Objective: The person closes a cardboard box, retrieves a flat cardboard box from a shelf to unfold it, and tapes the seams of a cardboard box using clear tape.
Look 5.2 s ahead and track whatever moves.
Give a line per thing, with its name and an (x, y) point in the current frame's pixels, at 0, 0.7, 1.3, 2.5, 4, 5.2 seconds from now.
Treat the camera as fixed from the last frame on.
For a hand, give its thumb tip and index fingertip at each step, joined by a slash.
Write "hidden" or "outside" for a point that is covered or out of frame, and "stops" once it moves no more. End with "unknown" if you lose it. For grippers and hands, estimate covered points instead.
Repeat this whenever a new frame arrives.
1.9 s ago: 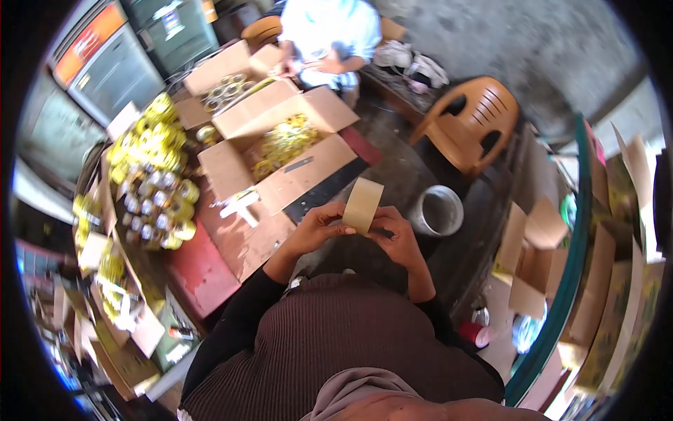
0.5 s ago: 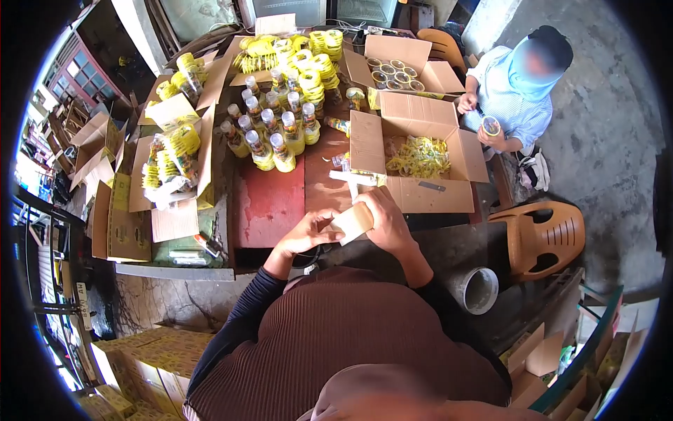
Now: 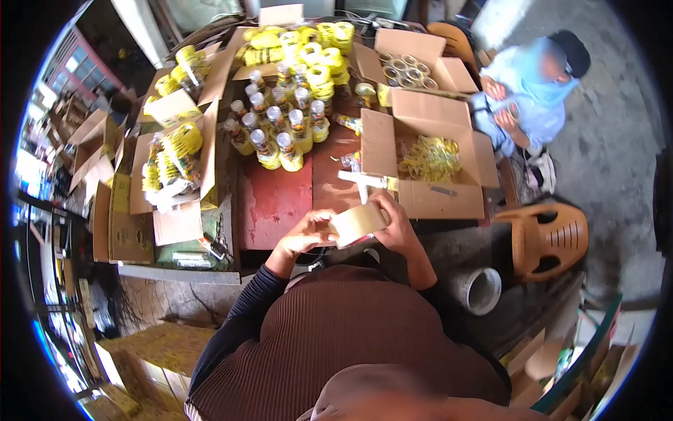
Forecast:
roll of clear packing tape: (357, 224) (355, 217) (147, 258) (97, 267) (351, 248) (346, 229)
yellow printed cardboard box: (122, 218) (122, 218) (122, 218) (85, 238) (306, 216) (308, 215)
left hand: (334, 238)/(340, 226) (295, 236)/(296, 224) (95, 256)/(93, 252) (50, 250)/(50, 250) (274, 241)/(270, 221) (309, 249)/(304, 222)
right hand: (371, 220)/(371, 203) (361, 206)/(349, 196) (147, 250)/(129, 243) (91, 247)/(79, 248) (358, 232)/(334, 213) (351, 227)/(353, 210)

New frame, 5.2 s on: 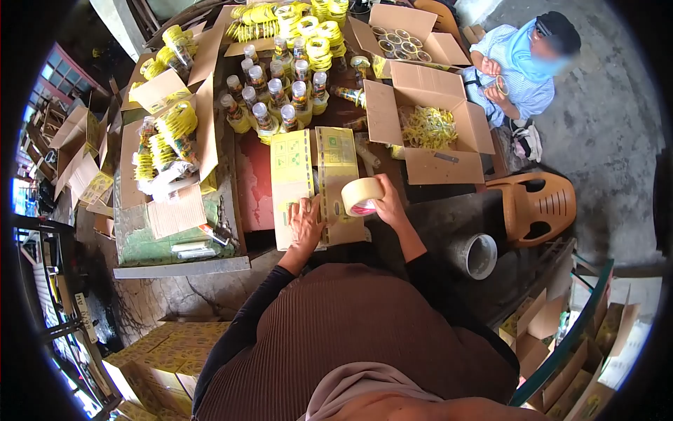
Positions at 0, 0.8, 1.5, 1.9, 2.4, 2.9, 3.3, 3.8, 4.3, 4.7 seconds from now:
roll of clear packing tape: (363, 197) (399, 175) (378, 172) (353, 180) (368, 174) (402, 175) (415, 175) (423, 166) (421, 161) (418, 160)
left hand: (324, 222)/(318, 194) (326, 221)/(315, 192) (328, 221)/(315, 191) (332, 222)/(322, 189) (371, 194)/(359, 187) (405, 180)/(395, 177) (416, 179)/(407, 176) (426, 174)/(420, 173) (425, 170)/(420, 167) (420, 164)/(413, 163)
right hand: (368, 195)/(369, 178) (401, 175)/(403, 166) (383, 164)/(377, 158) (358, 168)/(354, 162) (380, 160)/(380, 151) (415, 170)/(415, 163) (427, 162)/(429, 158) (433, 149)/(435, 146) (430, 142)/(428, 141) (433, 144)/(435, 143)

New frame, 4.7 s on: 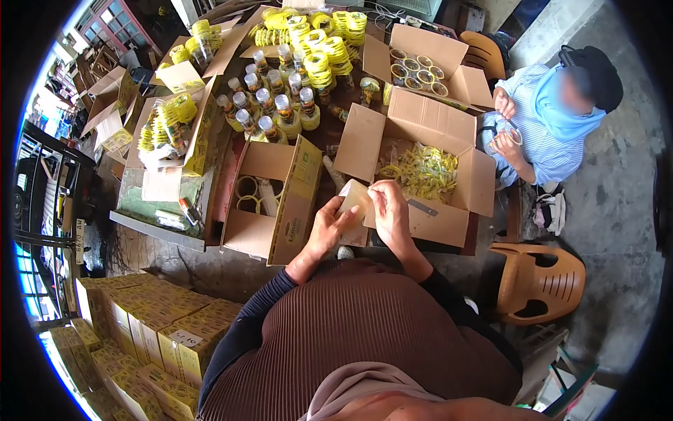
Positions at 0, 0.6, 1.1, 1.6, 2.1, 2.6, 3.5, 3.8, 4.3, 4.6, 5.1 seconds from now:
roll of clear packing tape: (353, 202) (355, 196) (352, 206) (350, 205) (344, 210) (324, 216) (284, 254) (259, 263) (241, 233) (241, 225) (257, 212)
left hand: (356, 207)/(354, 204) (354, 208)/(355, 199) (346, 220)/(350, 212) (335, 220)/(340, 208) (357, 192)/(347, 191) (321, 207)/(319, 211) (280, 256)/(283, 257) (254, 259)/(258, 259) (230, 234)/(239, 231) (223, 220)/(235, 219) (223, 209)/(236, 208)
right hand: (375, 188)/(377, 187) (386, 176)/(383, 177) (393, 169)/(387, 170) (391, 170)/(389, 170) (363, 192)/(364, 190) (335, 208)/(333, 205) (271, 194)/(218, 194) (278, 196)/(255, 197) stops

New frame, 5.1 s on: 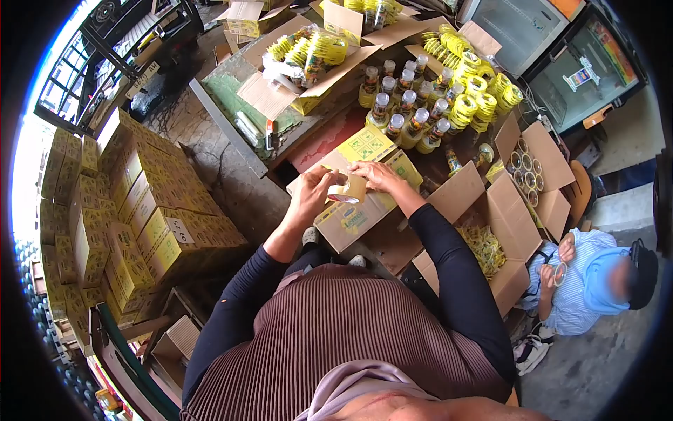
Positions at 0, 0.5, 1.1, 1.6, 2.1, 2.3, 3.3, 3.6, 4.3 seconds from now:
left hand: (335, 170)/(344, 177) (327, 169)/(339, 175) (325, 172)/(337, 173) (325, 170)/(335, 172) (314, 192)/(324, 195) (311, 198)/(318, 204) (304, 219)/(304, 227) (305, 219)/(306, 226) (307, 217)/(310, 222)
right hand: (364, 185)/(349, 173) (366, 180)/(353, 168) (372, 182)/(362, 169) (358, 182)/(357, 154) (362, 173)/(365, 158) (361, 178)/(364, 159) (348, 190)/(345, 168) stops

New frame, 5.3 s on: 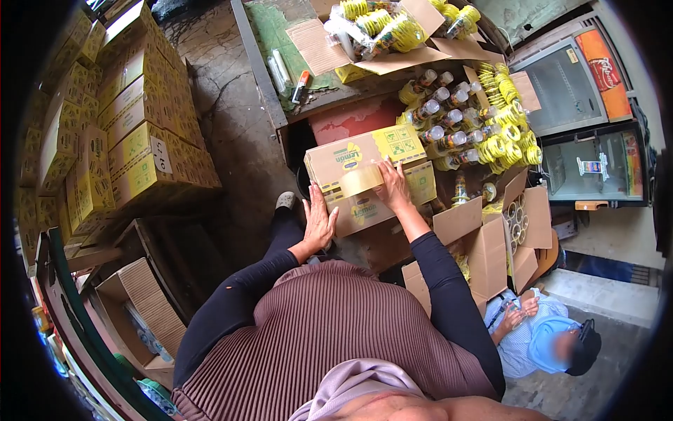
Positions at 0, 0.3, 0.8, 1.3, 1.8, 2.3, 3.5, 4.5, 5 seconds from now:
roll of clear packing tape: (362, 180) (362, 180) (360, 175) (364, 181) (376, 172) (371, 176) (364, 173) (380, 173) (406, 164)
right hand: (369, 180)/(375, 158) (369, 182)/(373, 158) (376, 165)/(370, 152) (381, 168)/(373, 159) (382, 161)/(375, 155) (351, 179)/(350, 171) (354, 172)/(351, 167) (396, 169)/(389, 153) (407, 158)/(402, 156)

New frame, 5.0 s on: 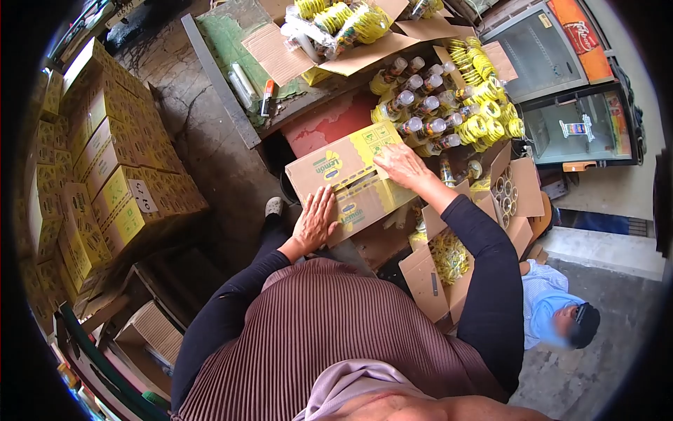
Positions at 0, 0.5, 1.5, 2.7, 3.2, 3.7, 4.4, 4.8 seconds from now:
roll of clear packing tape: (387, 166) (392, 170) (391, 164) (415, 157) (415, 157) (413, 157) (421, 152) (414, 153)
right hand: (387, 160)/(381, 158) (367, 168)/(369, 164) (402, 165)/(399, 147) (397, 149)/(399, 148) (397, 149)/(399, 147) (417, 159)/(416, 146) (424, 148)/(424, 143) (418, 146)/(415, 144)

